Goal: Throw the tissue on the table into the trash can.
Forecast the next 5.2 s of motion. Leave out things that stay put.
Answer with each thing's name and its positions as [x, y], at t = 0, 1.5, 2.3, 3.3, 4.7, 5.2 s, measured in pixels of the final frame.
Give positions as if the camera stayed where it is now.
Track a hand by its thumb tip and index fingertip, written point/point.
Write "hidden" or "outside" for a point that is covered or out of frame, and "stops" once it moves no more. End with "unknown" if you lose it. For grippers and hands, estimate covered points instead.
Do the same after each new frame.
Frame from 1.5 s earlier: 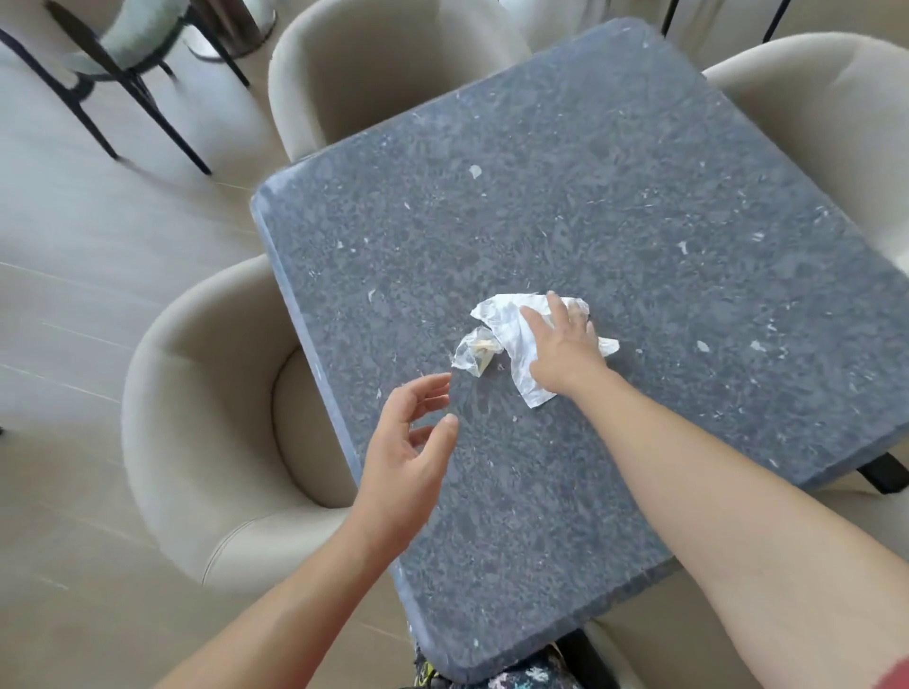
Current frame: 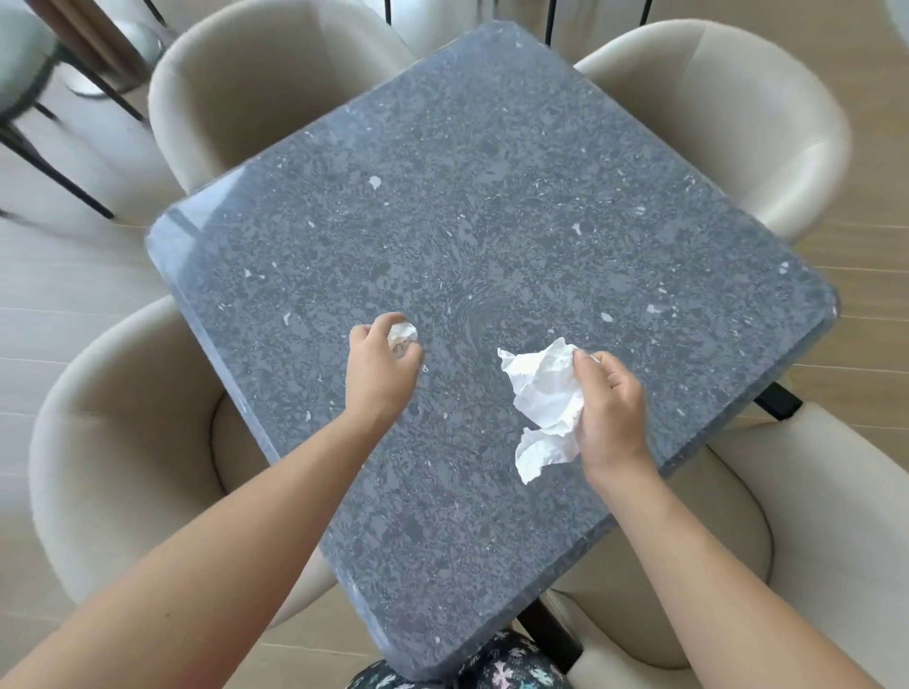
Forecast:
large white tissue: [547, 398] outside outside hidden hidden hidden
small crumpled tissue: [402, 338] outside hidden hidden hidden hidden
left hand: [411, 342]/[406, 317] outside unknown
right hand: [576, 354]/[585, 395] outside outside unknown

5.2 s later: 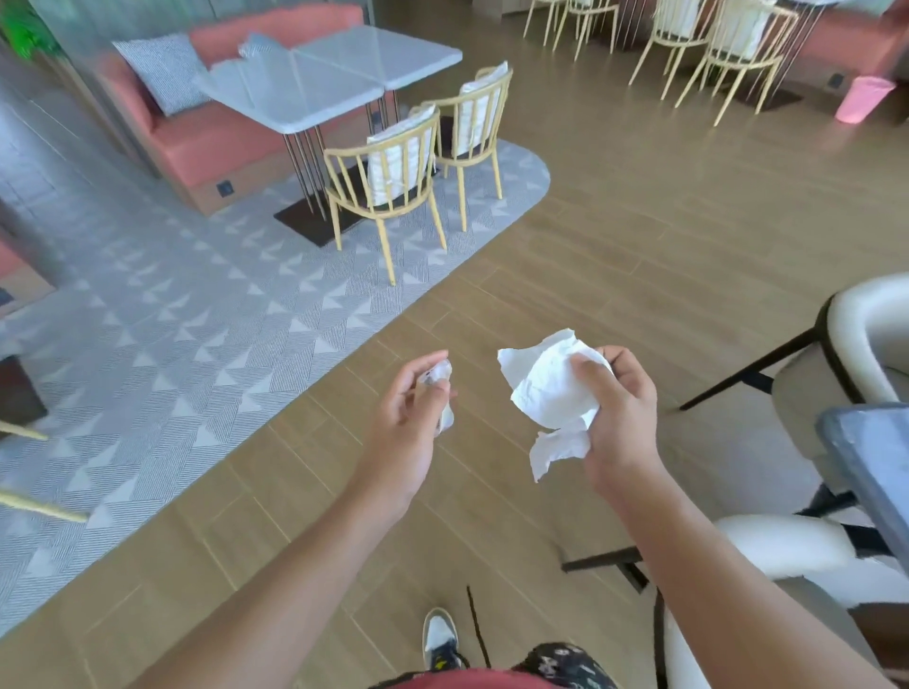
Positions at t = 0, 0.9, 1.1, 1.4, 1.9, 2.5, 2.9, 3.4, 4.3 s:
large white tissue: [551, 389] [686, 164] [705, 149] [727, 115] [763, 75] [898, 48] outside outside outside
small crumpled tissue: [439, 386] [622, 143] [645, 123] [676, 93] [720, 53] [850, 26] outside outside outside
left hand: [446, 378]/[456, 353] [625, 142]/[635, 126] [646, 122]/[657, 107] [678, 92]/[688, 79] [723, 50]/[732, 43] [855, 23]/[864, 18] outside outside outside
right hand: [579, 366]/[586, 375] [710, 143]/[706, 163] [728, 131]/[724, 151] [749, 98]/[746, 117] [785, 58]/[777, 78] outside outside outside outside

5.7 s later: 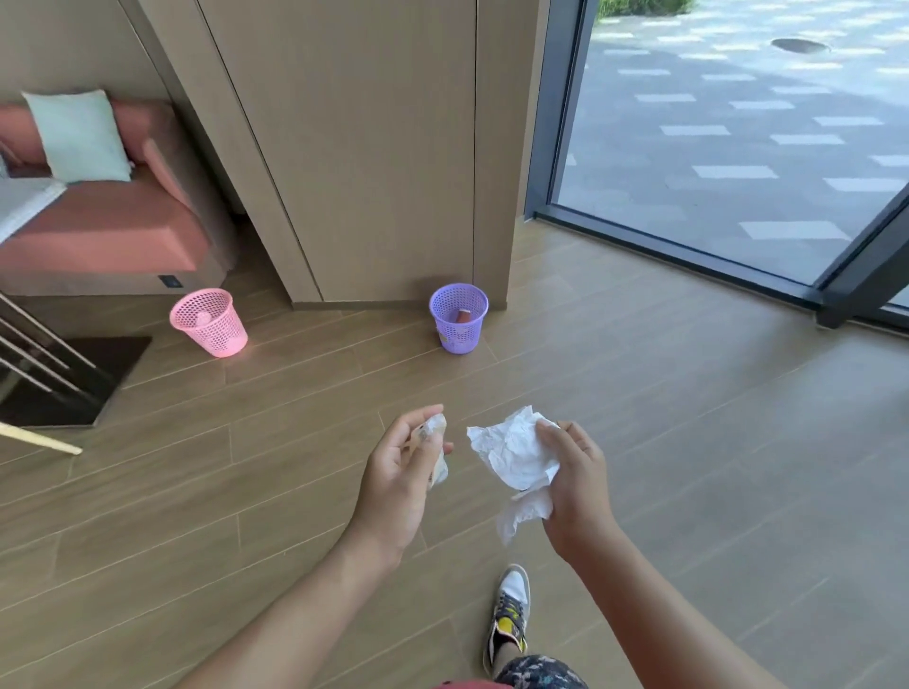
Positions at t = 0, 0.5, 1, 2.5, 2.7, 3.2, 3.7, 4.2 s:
large white tissue: [513, 455] [535, 281] [485, 200] [471, 259] [465, 272] [442, 288] [454, 291] [454, 291]
small crumpled tissue: [435, 439] [475, 255] [436, 178] [439, 261] [439, 270] [438, 277] [445, 275] [452, 282]
left hand: [440, 427]/[447, 410] [478, 252]/[481, 242] [439, 176]/[443, 172] [439, 258]/[441, 258] [440, 269]/[442, 268] [438, 273]/[440, 275] [446, 272]/[448, 274] [447, 279]/[443, 280]
right hand: [535, 426]/[536, 443] [542, 259]/[539, 278] [494, 186]/[494, 202] [476, 254]/[476, 255] [472, 269]/[471, 268] [448, 281]/[447, 293] [474, 280]/[468, 288] [485, 276]/[478, 283]

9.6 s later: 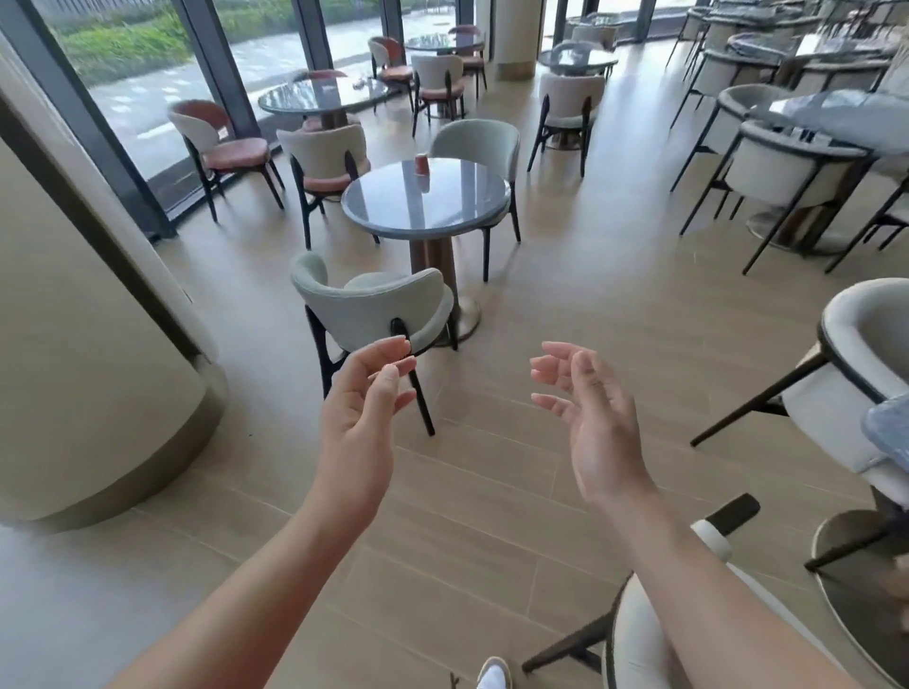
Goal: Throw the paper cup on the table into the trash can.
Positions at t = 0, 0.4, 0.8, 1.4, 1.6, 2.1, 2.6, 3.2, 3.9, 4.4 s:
red paper cup: [422, 165] [422, 165] [422, 165] [422, 165] [422, 165] [422, 165] [422, 165] [422, 165] [421, 164] [423, 126]
left hand: [387, 369]/[408, 347] [452, 247]/[463, 237] [469, 169]/[479, 162] [502, 129]/[507, 126] [510, 109]/[513, 107] [491, 97]/[493, 94] [457, 90]/[457, 89] [426, 106]/[425, 99] [426, 112]/[423, 111] [421, 120]/[418, 115]
right hand: [574, 354]/[542, 352] [585, 230]/[566, 238] [561, 158]/[556, 164] [569, 131]/[565, 133] [575, 106]/[570, 109] [539, 86]/[535, 93] [489, 83]/[486, 86] [444, 90]/[441, 91] [423, 167]/[415, 160] [423, 127]/[418, 125]

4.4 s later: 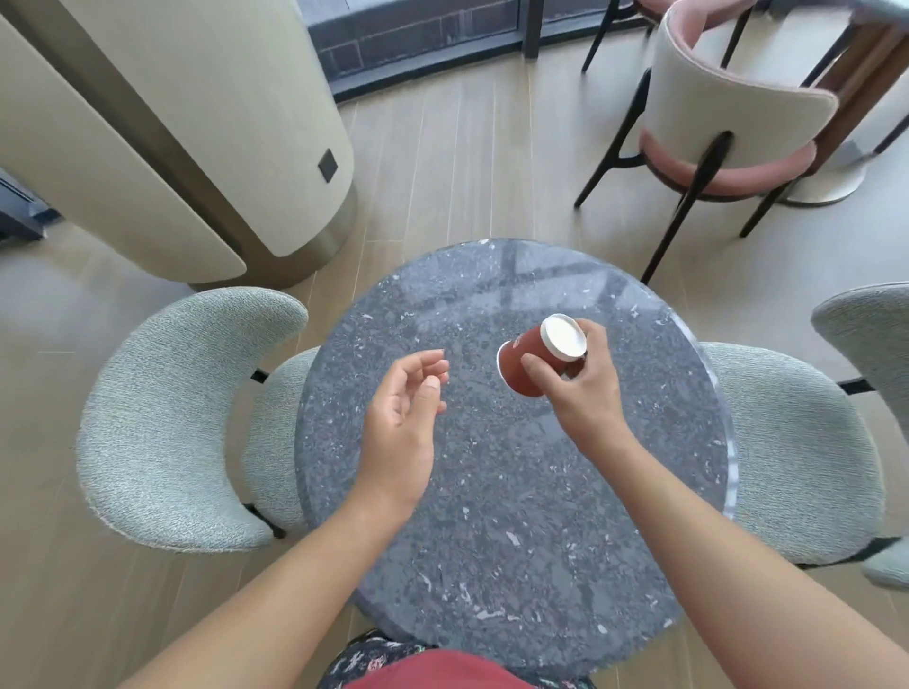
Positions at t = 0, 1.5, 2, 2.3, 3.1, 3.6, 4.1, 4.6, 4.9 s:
red paper cup: [541, 355] outside outside outside outside outside outside outside outside
left hand: [430, 379]/[443, 358] outside outside outside outside outside outside outside outside
right hand: [522, 360]/[557, 330] outside outside outside outside outside outside outside outside

